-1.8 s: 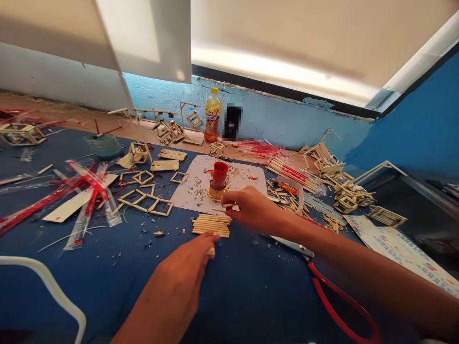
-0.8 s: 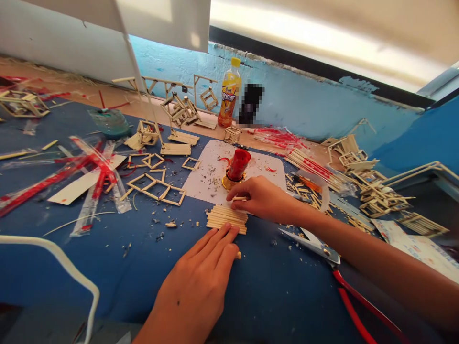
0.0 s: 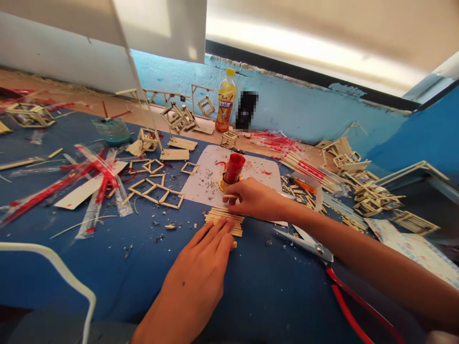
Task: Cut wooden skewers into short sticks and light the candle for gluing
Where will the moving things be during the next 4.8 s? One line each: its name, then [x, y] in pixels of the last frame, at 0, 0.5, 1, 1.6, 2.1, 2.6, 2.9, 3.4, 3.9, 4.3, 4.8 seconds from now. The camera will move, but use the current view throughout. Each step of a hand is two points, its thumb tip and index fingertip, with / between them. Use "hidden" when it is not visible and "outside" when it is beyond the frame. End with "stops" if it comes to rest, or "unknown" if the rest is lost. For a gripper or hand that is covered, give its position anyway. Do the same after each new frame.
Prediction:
short wooden stick: [234, 245] [233, 250] [232, 256] [230, 256] [222, 248] [237, 227] [226, 225] [220, 230] [255, 246] [287, 263] [278, 245]
wooden skewer piece: hidden hidden hidden hidden [289, 170] [310, 191] [291, 171] [305, 165] [280, 270] [301, 269] [295, 234]
left hand: [220, 251]/[238, 233] [222, 252]/[238, 242] [221, 254]/[235, 252] [221, 257]/[237, 250] [230, 239]/[237, 242] [250, 226]/[255, 218] [226, 217]/[239, 206] [226, 228]/[233, 217] [269, 250]/[279, 257] [310, 278]/[310, 295] [303, 254]/[306, 263]
right hand: [233, 207]/[235, 208] [267, 166]/[270, 165] [258, 157]/[258, 154] [255, 154]/[256, 151] [279, 189]/[277, 182] [313, 188]/[302, 185] [282, 175]/[282, 177] [300, 158]/[286, 164] [297, 274]/[294, 285] [299, 270]/[302, 247] [288, 250]/[284, 227]

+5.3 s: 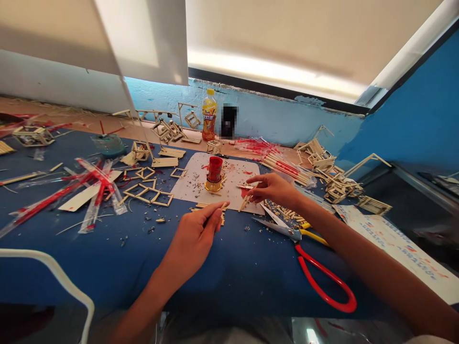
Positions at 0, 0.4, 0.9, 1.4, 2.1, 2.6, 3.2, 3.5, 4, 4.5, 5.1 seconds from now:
scissors with red and yellow handles: [298, 239] [298, 239] [298, 239] [298, 239] [298, 239] [298, 239] [298, 239] [298, 239] [298, 239] [357, 259] [293, 258]
short wooden stick: [224, 206] [238, 221] [242, 232] [243, 235] [243, 233] [243, 234] [242, 233] [243, 234] [242, 241] [247, 228] hidden
wooden skewer piece: [251, 190] [251, 220] [249, 226] [249, 229] [246, 226] [247, 228] [246, 226] [246, 227] [241, 228] [251, 219] [243, 207]
left hand: [223, 207]/[228, 205] [243, 224]/[244, 226] [245, 236]/[252, 238] [245, 240]/[251, 244] [244, 240]/[248, 244] [242, 241]/[245, 245] [243, 240]/[247, 244] [242, 240]/[244, 246] [245, 242]/[243, 261] [240, 233]/[244, 243] [226, 243]/[248, 240]
right hand: [245, 193]/[244, 185] [249, 219]/[244, 207] [245, 233]/[236, 204] [243, 237]/[237, 211] [246, 235]/[233, 213] [246, 237]/[235, 219] [249, 235]/[237, 210] [320, 257]/[320, 227] [312, 257]/[311, 225] [370, 297]/[314, 240] [279, 288]/[285, 226]

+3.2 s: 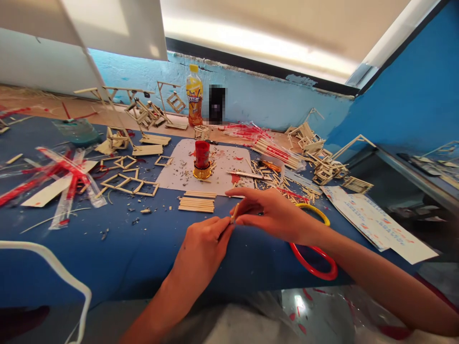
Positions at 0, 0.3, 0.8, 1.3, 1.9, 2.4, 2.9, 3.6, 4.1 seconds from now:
scissors with red and yellow handles: [298, 239] [298, 239] [298, 239] [341, 234] [280, 239] [272, 237] [286, 243] [282, 250] [285, 239]
short wooden stick: [232, 219] [233, 219] [230, 226] [234, 213] hidden hidden [264, 221] [263, 228] [246, 212]
wooden skewer piece: [235, 211] [236, 213] [229, 213] [238, 204] [229, 191] [258, 205] [280, 208] [277, 214] [258, 202]
left hand: [233, 225]/[236, 229] [231, 225]/[234, 231] [233, 227]/[232, 245] [226, 218]/[231, 228] [211, 228]/[235, 224] [218, 230]/[237, 226] [239, 228]/[261, 220] [238, 239]/[261, 238] [256, 218]/[263, 226]
right hand: [238, 220]/[225, 196] [307, 235]/[307, 208] [299, 237]/[299, 207] [351, 268]/[301, 220] [267, 267]/[273, 209] [262, 255]/[262, 215] [272, 264]/[264, 227] [280, 275]/[269, 235] [284, 254]/[270, 239]

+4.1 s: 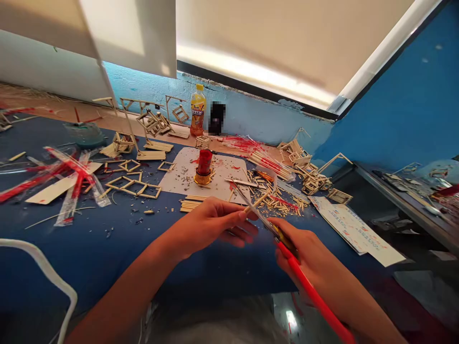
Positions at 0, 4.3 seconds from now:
scissors with red and yellow handles: [278, 237] [286, 267]
short wooden stick: [246, 211] [273, 246]
wooden skewer piece: [257, 203] [283, 234]
left hand: [255, 215]/[260, 224] [264, 254]/[277, 249]
right hand: [277, 251]/[265, 239] [275, 300]/[256, 260]

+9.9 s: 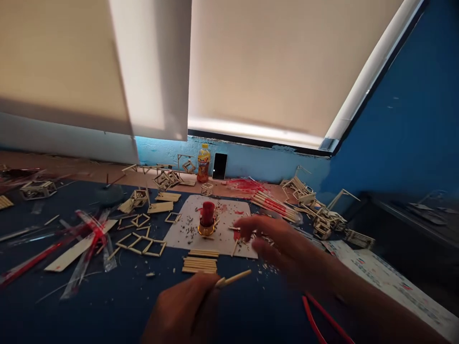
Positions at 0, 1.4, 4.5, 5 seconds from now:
wooden skewer piece: [235, 278] [255, 277] hidden hidden
left hand: [222, 292]/[227, 301] [247, 284]/[252, 283] unknown
right hand: [248, 236]/[235, 226] [263, 287]/[270, 313] unknown

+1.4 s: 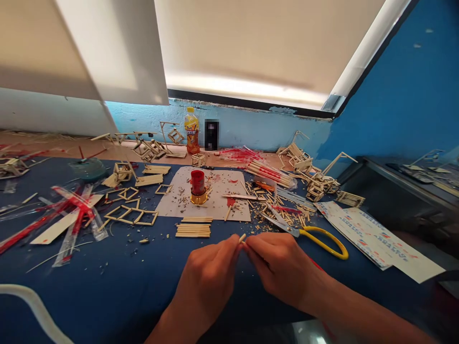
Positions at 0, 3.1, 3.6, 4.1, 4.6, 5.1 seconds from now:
short wooden stick: hidden hidden hidden [236, 276] [233, 262] [235, 268]
wooden skewer piece: [242, 238] hidden hidden [239, 273] [236, 262] [238, 268]

